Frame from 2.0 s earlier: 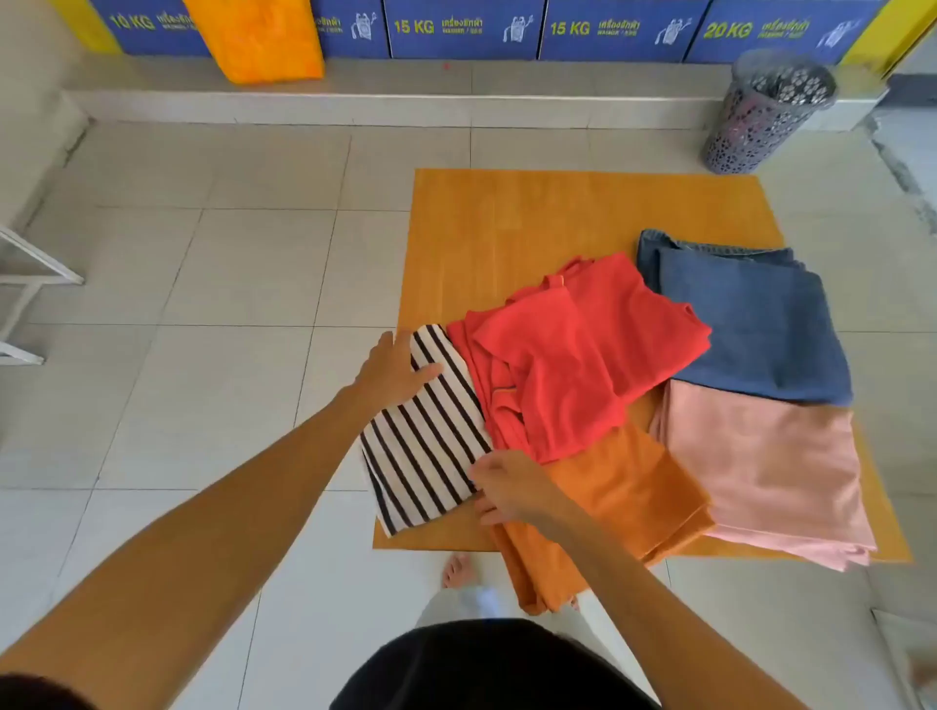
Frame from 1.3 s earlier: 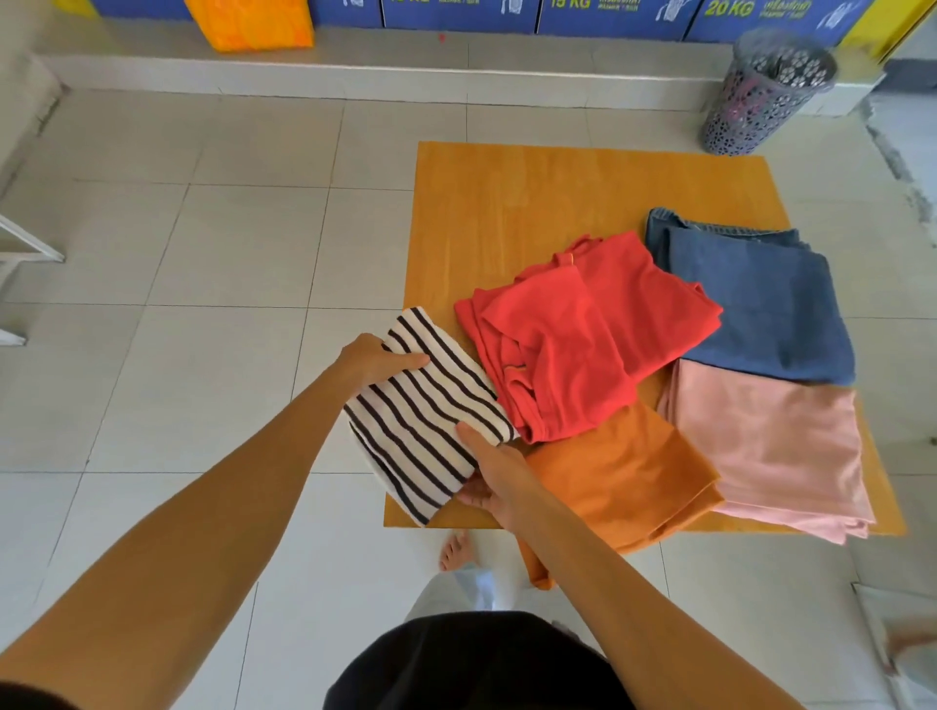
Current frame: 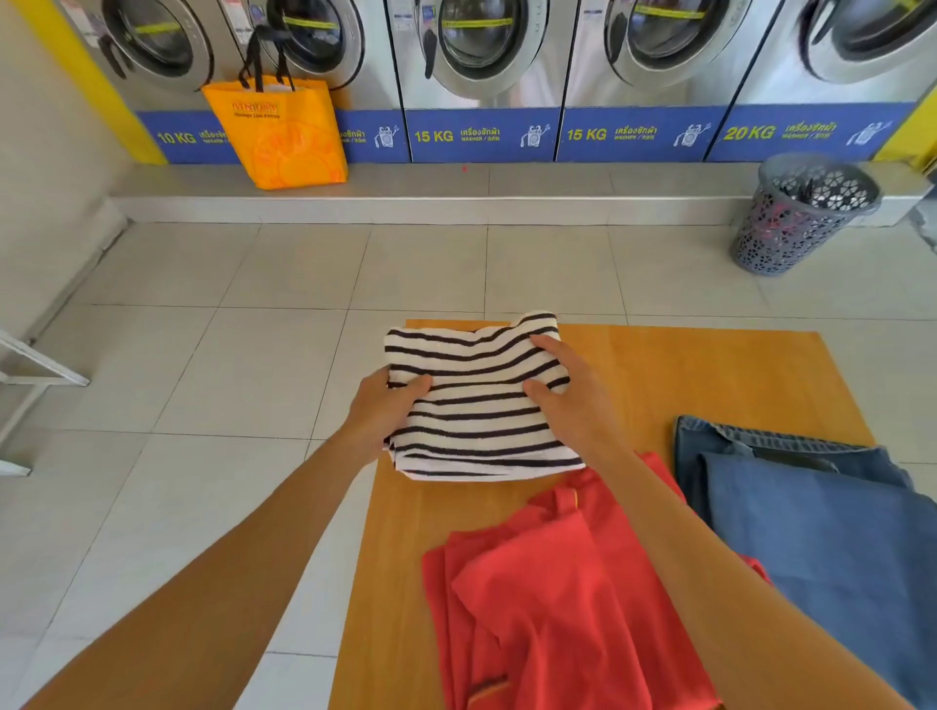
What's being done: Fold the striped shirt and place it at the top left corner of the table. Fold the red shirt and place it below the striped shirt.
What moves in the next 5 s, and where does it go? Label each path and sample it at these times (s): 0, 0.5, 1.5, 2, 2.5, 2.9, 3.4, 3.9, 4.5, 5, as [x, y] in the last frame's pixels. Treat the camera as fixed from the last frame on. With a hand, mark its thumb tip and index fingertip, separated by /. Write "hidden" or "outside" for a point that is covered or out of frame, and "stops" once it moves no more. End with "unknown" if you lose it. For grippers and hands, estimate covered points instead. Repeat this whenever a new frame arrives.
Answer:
black and white striped shirt: [479, 401] [474, 367] stops
plain red shirt: [659, 490] [659, 490] [659, 490] [659, 490] [659, 490] [645, 545] [632, 567] [563, 458] [466, 471] [472, 471]
red polo shirt with orange trim: [534, 615] [534, 615] [534, 615] [536, 629] [526, 642] [523, 682] stops
left hand: [433, 377]/[418, 368] [426, 348]/[407, 346] [523, 641]/[463, 591] [514, 608]/[462, 549] [496, 545]/[506, 516] [615, 494]/[583, 484] [618, 550]/[560, 502] [523, 462]/[516, 452] [410, 461]/[399, 475] [495, 530]/[484, 507]
right hand: [530, 377]/[536, 333] [522, 352]/[534, 325] [588, 608]/[620, 577] [548, 672]/[587, 641] [639, 679]/outside [701, 640]/[742, 677] [694, 624]/[714, 626] [654, 474]/[655, 464] [530, 467]/[540, 469] [576, 566]/[594, 578]

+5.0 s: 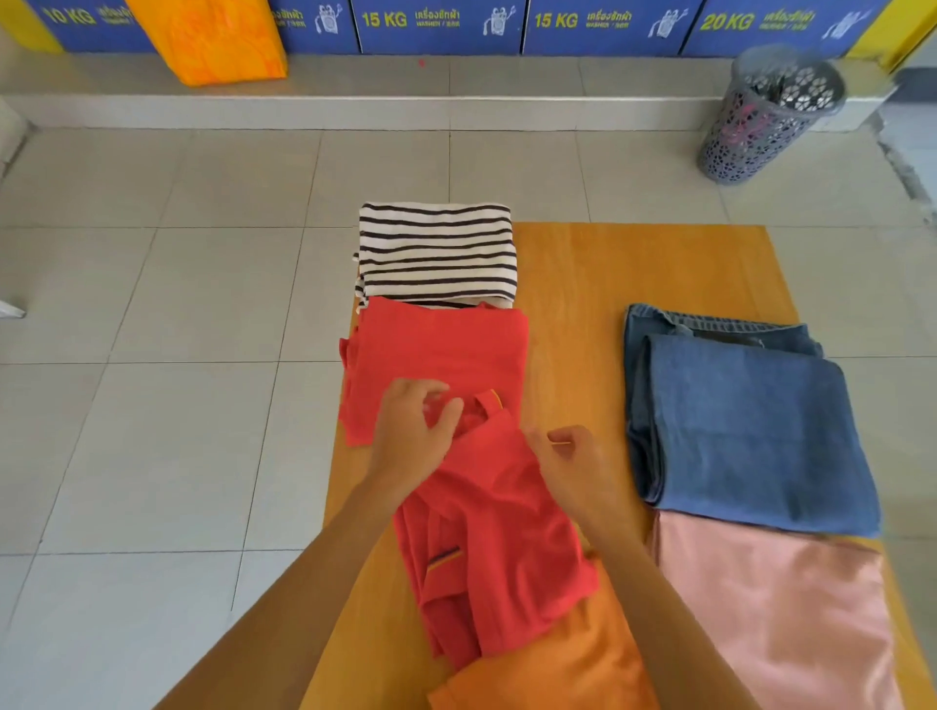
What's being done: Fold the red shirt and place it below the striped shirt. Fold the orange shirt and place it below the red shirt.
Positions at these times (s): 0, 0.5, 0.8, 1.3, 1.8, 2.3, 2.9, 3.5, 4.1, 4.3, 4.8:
red polo shirt with orange trim: [490, 527] [477, 538] [466, 558] [425, 551] [427, 531] [425, 511] stops
orange shirt: [564, 662] [564, 662] [564, 662] [564, 662] [564, 662] [564, 662] [564, 662] [556, 695] [425, 674] [426, 674] [403, 645]
left hand: [458, 403]/[448, 387] [464, 513]/[461, 474] [432, 579]/[445, 499] [375, 561]/[388, 504] [371, 537]/[372, 501] [359, 500]/[342, 496] [348, 583]/[347, 534] outside/[491, 704] [370, 630]/[325, 582] [368, 634]/[319, 593] [487, 633]/[480, 580]
right hand: [530, 427]/[546, 440] [486, 538]/[475, 484] [477, 579]/[442, 519] [501, 590]/[480, 553] [482, 527]/[488, 503] [494, 502]/[509, 491] [567, 555]/[579, 521] [592, 616]/[617, 607] [512, 640]/[529, 633] [510, 639]/[529, 625] [552, 618]/[573, 574]

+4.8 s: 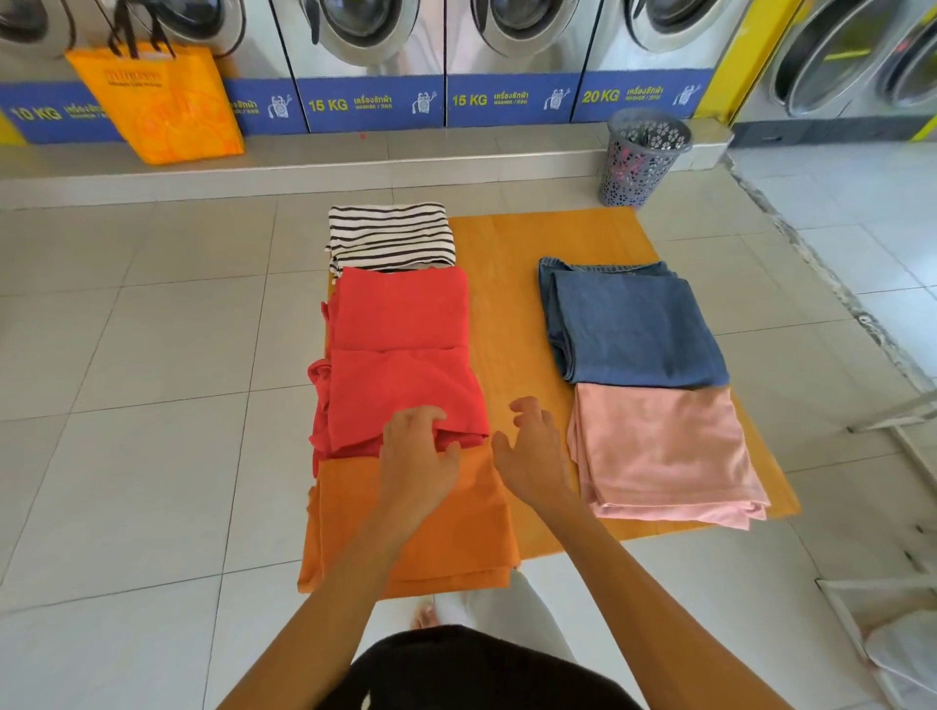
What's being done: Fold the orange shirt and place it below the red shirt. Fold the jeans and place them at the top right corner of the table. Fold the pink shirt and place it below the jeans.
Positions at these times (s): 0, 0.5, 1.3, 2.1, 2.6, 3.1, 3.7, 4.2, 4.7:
blue jeans: [631, 324] [631, 324] [618, 321] [516, 247] stops
pink shirt: [665, 452] [665, 452] [665, 452] [665, 452] [665, 452] [665, 452] [637, 464] [557, 365] [540, 337]
left hand: [454, 447]/[445, 415] [560, 358]/[557, 331] [590, 314]/[565, 320] [482, 242]/[464, 247] [498, 267]/[457, 244] [616, 398]/[558, 384] [604, 444]/[596, 453] [513, 361]/[483, 315] [495, 336]/[501, 292]
right hand: [500, 436]/[511, 407] [615, 357]/[624, 342] [655, 306]/[670, 312] [549, 226]/[553, 226] [558, 248]/[570, 254] [654, 372]/[672, 351] [680, 435]/[693, 402] [604, 340]/[605, 307] [579, 315]/[580, 288]

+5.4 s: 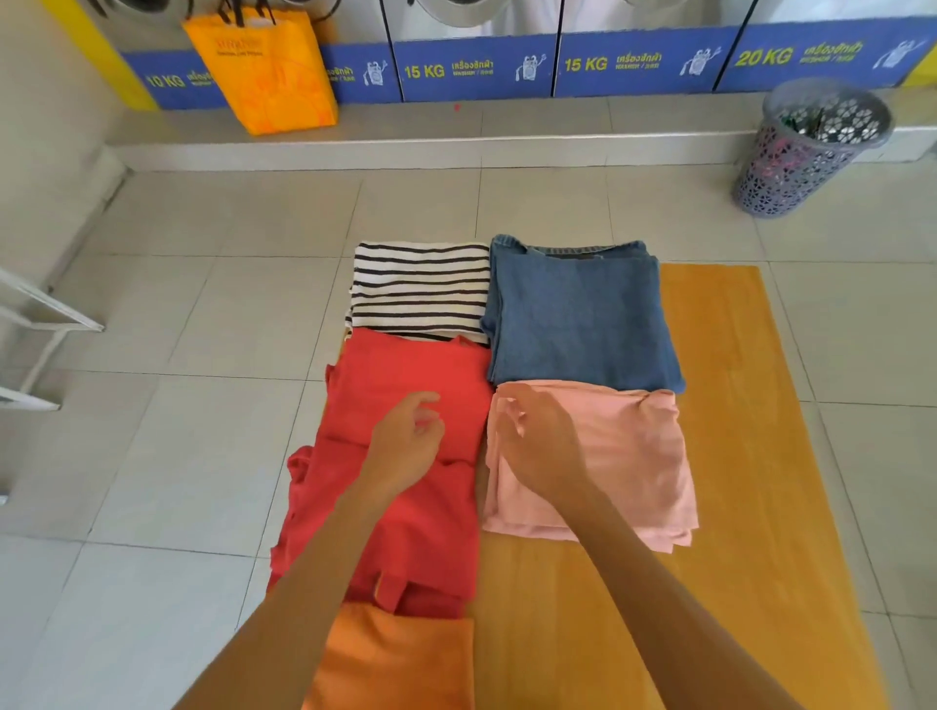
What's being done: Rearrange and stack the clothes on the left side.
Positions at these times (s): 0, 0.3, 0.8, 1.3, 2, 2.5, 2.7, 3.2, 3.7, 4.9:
plain red shirt: [406, 389] [406, 389] [396, 393] [389, 389] [392, 248] [390, 260] [366, 283] stops
red polo shirt with orange trim: [392, 530] [392, 530] [392, 530] [392, 530] [392, 530] [392, 530] [392, 530] [376, 523] [367, 525] [412, 264]
left hand: [437, 424]/[440, 400] [339, 405]/[319, 382] [360, 418]/[332, 404] [368, 383]/[352, 376] [366, 251]/[366, 257] [355, 294]/[359, 310] [345, 338]/[335, 331] [341, 485]/[291, 483] [350, 482]/[330, 482] [379, 247]/[362, 253]
right hand: [504, 416]/[499, 394] [468, 421]/[479, 397] [448, 420]/[471, 392] [450, 394]/[462, 381] [457, 257]/[457, 239] [467, 283]/[470, 264] [486, 325]/[482, 309] [448, 501]/[478, 474] [409, 489]/[438, 484] [460, 235]/[480, 248]

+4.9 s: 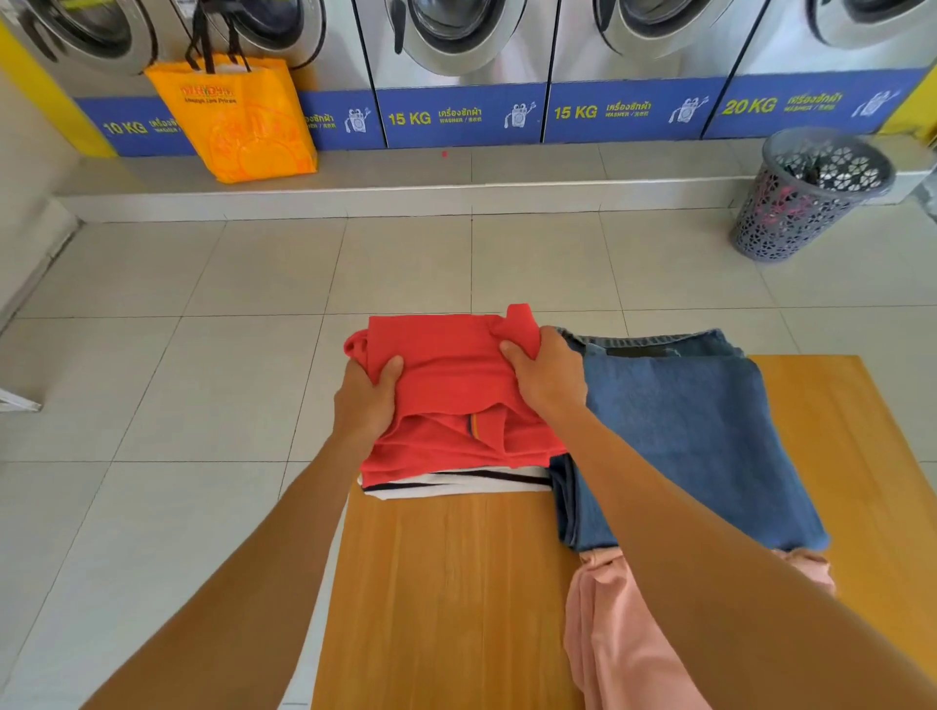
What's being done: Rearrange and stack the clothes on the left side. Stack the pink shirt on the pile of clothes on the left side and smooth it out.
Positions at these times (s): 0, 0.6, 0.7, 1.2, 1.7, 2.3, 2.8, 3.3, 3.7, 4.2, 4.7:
red polo shirt with orange trim: [451, 384] [450, 394] [451, 404] [447, 469] stops
orange shirt: outside outside outside outside outside outside [451, 600] [455, 377] [450, 383] [471, 446] [471, 446]
pink shirt: [637, 637] [637, 637] [637, 637] [637, 637] [637, 637] [637, 637] [637, 637] [637, 637] [637, 637] [637, 637] [698, 659]
left hand: [399, 354]/[372, 355] [372, 443]/[349, 395] [378, 478]/[357, 429] outside outside outside [346, 563]/[333, 554] [378, 341]/[359, 355] [372, 379]/[338, 380] [516, 574]/[510, 558] [665, 644]/[613, 597]
right hand: [506, 337]/[528, 347] [529, 444]/[521, 408] [532, 477]/[522, 445] outside outside outside [564, 566]/[552, 530] [535, 339]/[524, 323] [542, 365]/[535, 339] [629, 524]/[638, 480] [797, 636]/[862, 638]

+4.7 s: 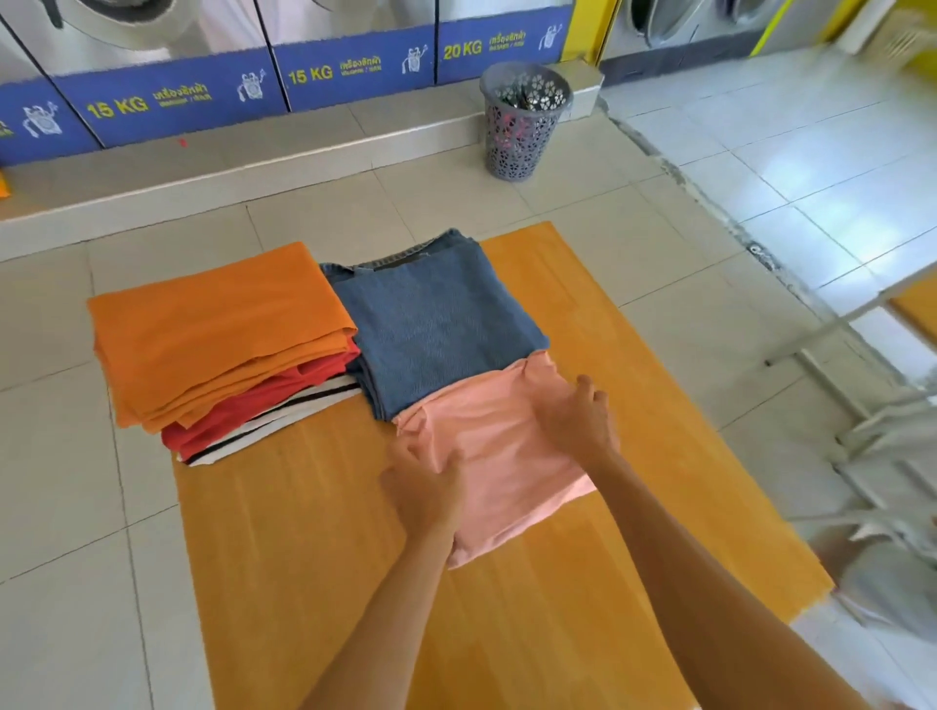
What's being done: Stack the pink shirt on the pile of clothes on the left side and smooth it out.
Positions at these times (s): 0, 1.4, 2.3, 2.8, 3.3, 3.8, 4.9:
pink shirt: [495, 451] [216, 316] [227, 323] [229, 326] [232, 324] [220, 323] [221, 322]
left hand: [459, 445]/[422, 437] [97, 307]/[87, 300] [105, 290]/[95, 304] [105, 307]/[72, 320] [190, 319]/[170, 296] [241, 302]/[224, 277] [204, 312]/[203, 283]
right hand: [541, 404]/[578, 389] [273, 254]/[305, 264] [158, 326]/[162, 286] [161, 329]/[170, 287] [263, 303]/[252, 265] [315, 280]/[338, 299] [343, 339]/[320, 324]

